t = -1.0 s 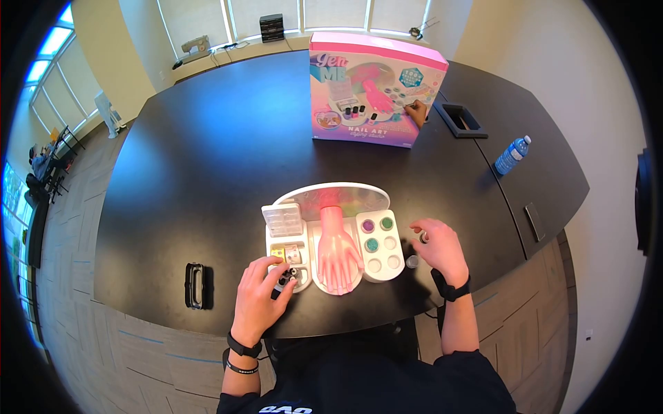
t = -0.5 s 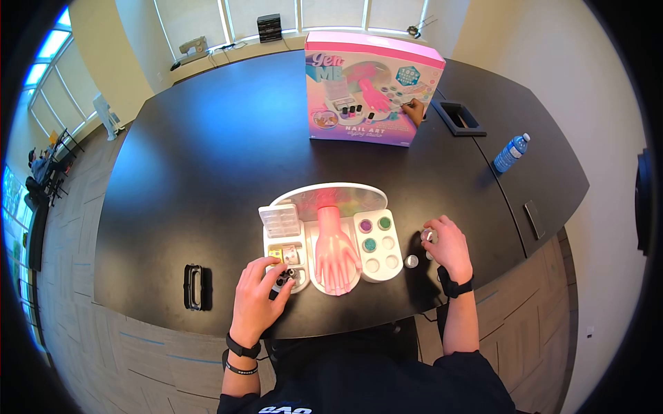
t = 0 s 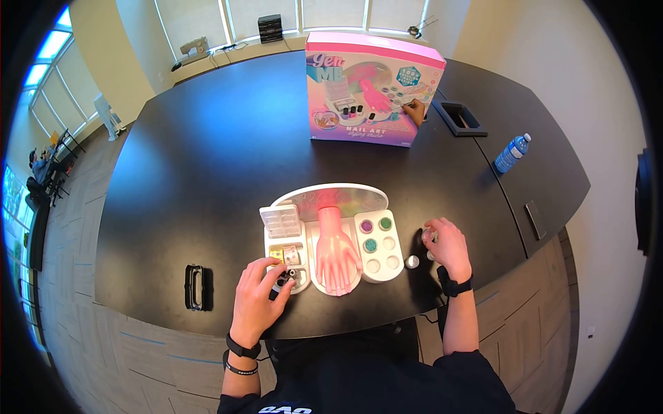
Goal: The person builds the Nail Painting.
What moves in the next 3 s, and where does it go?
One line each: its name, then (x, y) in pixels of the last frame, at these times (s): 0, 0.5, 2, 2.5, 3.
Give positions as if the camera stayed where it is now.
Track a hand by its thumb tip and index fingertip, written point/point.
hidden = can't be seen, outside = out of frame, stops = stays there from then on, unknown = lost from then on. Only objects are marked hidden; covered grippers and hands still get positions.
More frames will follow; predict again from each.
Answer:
small pink glitter jar: (430, 236) (420, 235) (389, 243) stops
right hand: (428, 233)/(427, 226) (420, 234)/(421, 229) (389, 242)/(392, 228) stops

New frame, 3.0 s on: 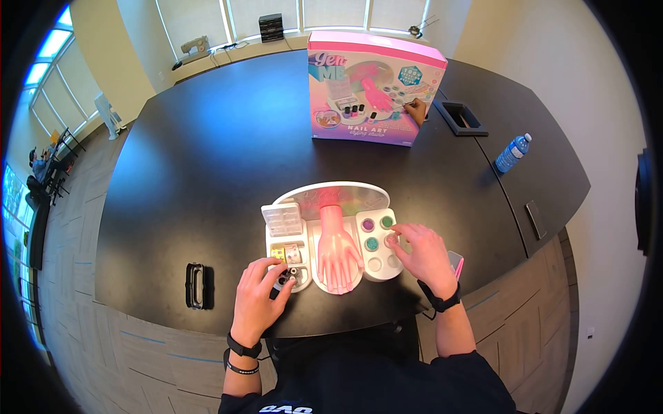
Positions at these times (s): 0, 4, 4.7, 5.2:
right hand: (391, 239)/(394, 229) (379, 269)/(375, 253) (388, 266)/(387, 249) (428, 252)/(429, 236)

